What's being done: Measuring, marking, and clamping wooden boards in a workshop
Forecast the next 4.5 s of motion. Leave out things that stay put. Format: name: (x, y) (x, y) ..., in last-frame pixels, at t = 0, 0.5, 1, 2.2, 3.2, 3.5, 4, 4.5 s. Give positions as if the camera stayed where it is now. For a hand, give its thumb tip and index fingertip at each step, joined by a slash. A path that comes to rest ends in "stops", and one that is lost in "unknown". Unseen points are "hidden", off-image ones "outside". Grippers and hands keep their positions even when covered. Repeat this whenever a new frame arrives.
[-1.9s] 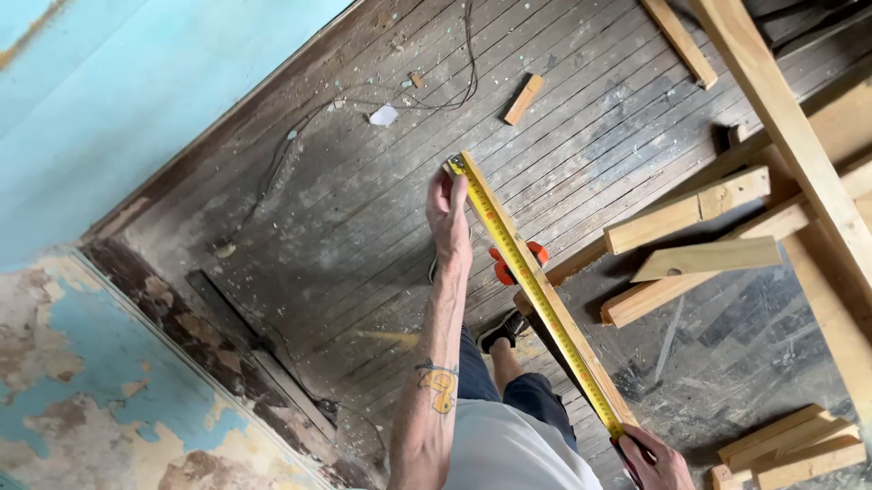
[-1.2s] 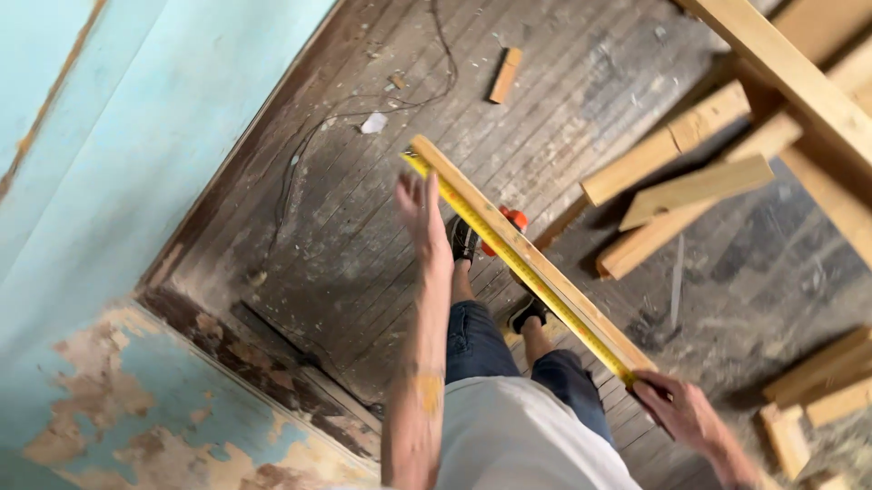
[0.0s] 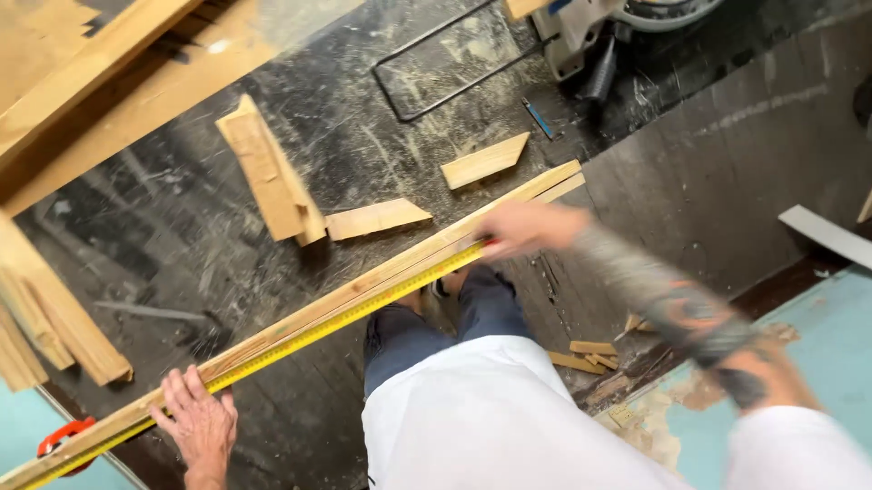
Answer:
red and black tape measure with yellow blade: (490, 242) (608, 150) (603, 152) (603, 144) (599, 143) (599, 142) (596, 137) (595, 133)
left hand: (225, 395)/(189, 369) (396, 298)/(354, 251) (549, 198)/(554, 162) (565, 174)/(574, 161) (559, 180)/(567, 161) (555, 179)/(566, 162) (556, 178)/(569, 156) (557, 182)/(567, 154)
right hand: (481, 255)/(479, 247) (600, 164)/(592, 159) (600, 157)/(595, 152) (597, 147)/(590, 152) (595, 143)/(592, 153) (594, 142)/(595, 152) stops

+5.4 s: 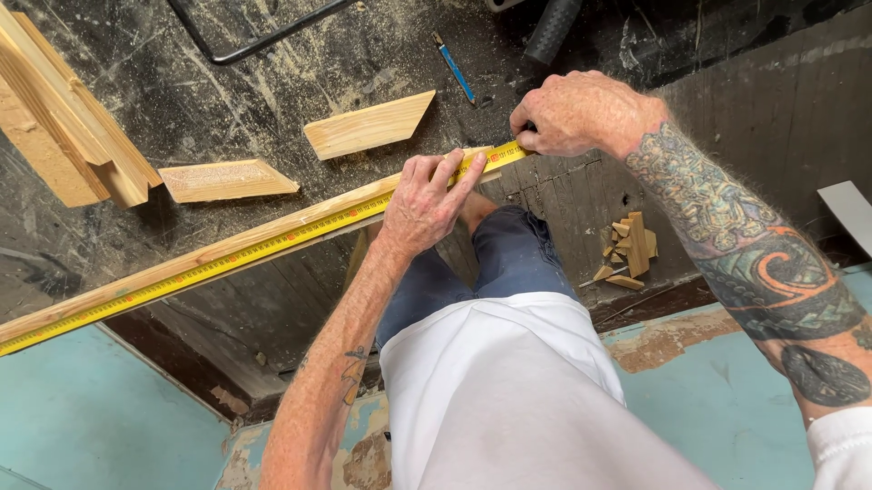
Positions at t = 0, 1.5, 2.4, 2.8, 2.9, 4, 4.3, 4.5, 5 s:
red and black tape measure with yellow blade: (531, 131) (534, 157) (530, 143) (534, 136) (533, 133) (535, 158) (536, 150) (534, 147) (487, 158)
left hand: (460, 184)/(481, 157) (461, 189)/(489, 169) (468, 182)/(476, 156) (455, 196)/(456, 156) (449, 199)/(439, 159) (440, 196)/(454, 171) (439, 198)/(441, 160) (423, 210)/(419, 170) (166, 334)/(181, 303)
right hand: (521, 135)/(524, 145) (527, 157)/(530, 151) (516, 147)/(536, 138) (517, 145)/(529, 139) (516, 143)/(530, 137) (522, 163)/(522, 156) (524, 160)/(528, 154) (519, 156)/(532, 153) (468, 184)/(486, 183)

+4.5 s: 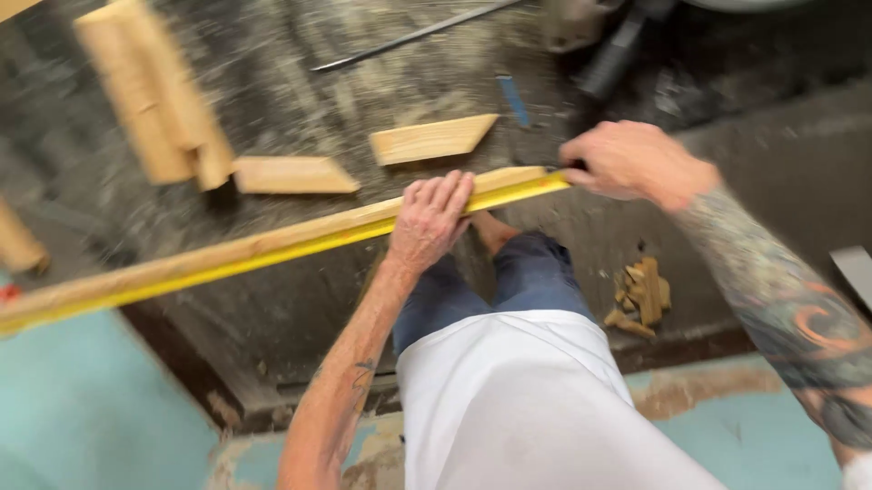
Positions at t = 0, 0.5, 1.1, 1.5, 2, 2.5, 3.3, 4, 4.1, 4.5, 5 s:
red and black tape measure with yellow blade: (578, 167) (541, 168) (264, 196) (106, 154) (151, 10) outside stops
pair of long wooden boards with orange clamp: (259, 248) (259, 248) (259, 248) (259, 248) (259, 248) (259, 248) (289, 265) (297, 343) (297, 348) (296, 339) (268, 313)
left hand: (466, 218)/(471, 178) (218, 305)/(231, 281) (81, 212)/(104, 205) outside (237, 293)/(191, 252) (243, 279)/(229, 246) (149, 331)/(166, 286) (172, 415)/(155, 345) (170, 410)/(156, 346) (161, 407)/(140, 343) (123, 378)/(119, 333)
right hand: (567, 172)/(576, 172) (518, 193)/(533, 193) (239, 223)/(237, 179) (42, 193)/(29, 119) outside (255, 157)/(230, 128) (296, 295)/(334, 264) (330, 368)/(307, 339) (320, 391)/(309, 341) (315, 402)/(300, 343) (264, 379)/(245, 308)

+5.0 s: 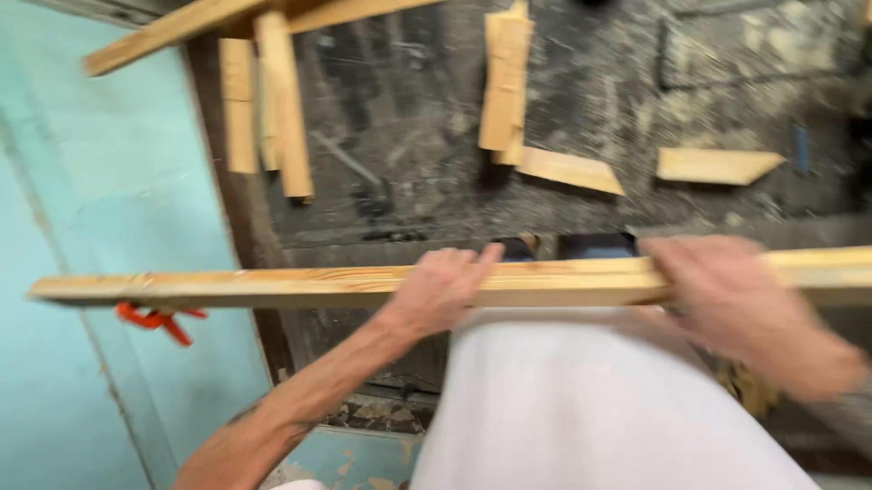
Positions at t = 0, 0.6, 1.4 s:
pair of long wooden boards with orange clamp: (497, 283) (419, 254) (429, 261)
left hand: (475, 289)/(494, 248) (344, 325)/(324, 293) (418, 284)/(403, 296)
right hand: (640, 312)/(648, 246) (560, 299)/(575, 251) (574, 300)/(579, 301)

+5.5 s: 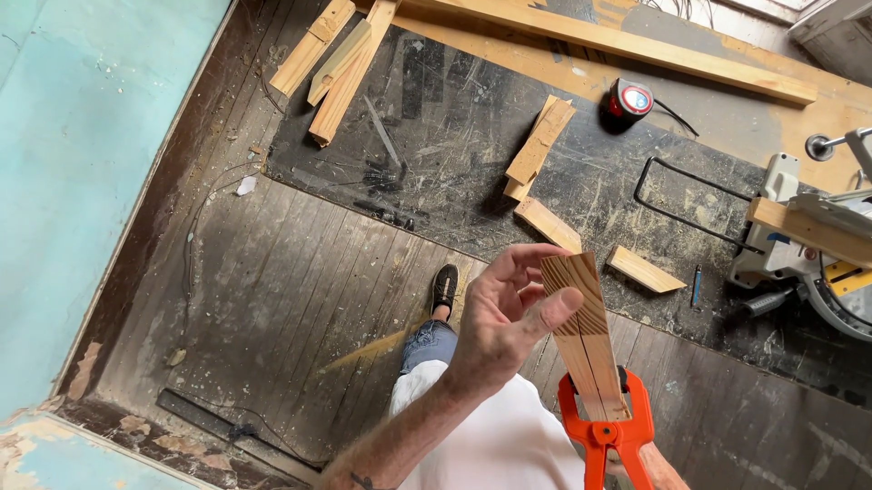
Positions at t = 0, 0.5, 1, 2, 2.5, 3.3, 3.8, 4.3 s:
pair of long wooden boards with orange clamp: (608, 408) (591, 406) (564, 370) (550, 356) (563, 350) (562, 353) (556, 351) (547, 352)
left hand: (575, 305)/(568, 263) (526, 264)/(526, 237) (453, 213)/(504, 206) (426, 228)/(457, 223) (498, 205)/(441, 168) (468, 193)/(457, 180) (460, 179)/(453, 169) (439, 175)/(434, 168)

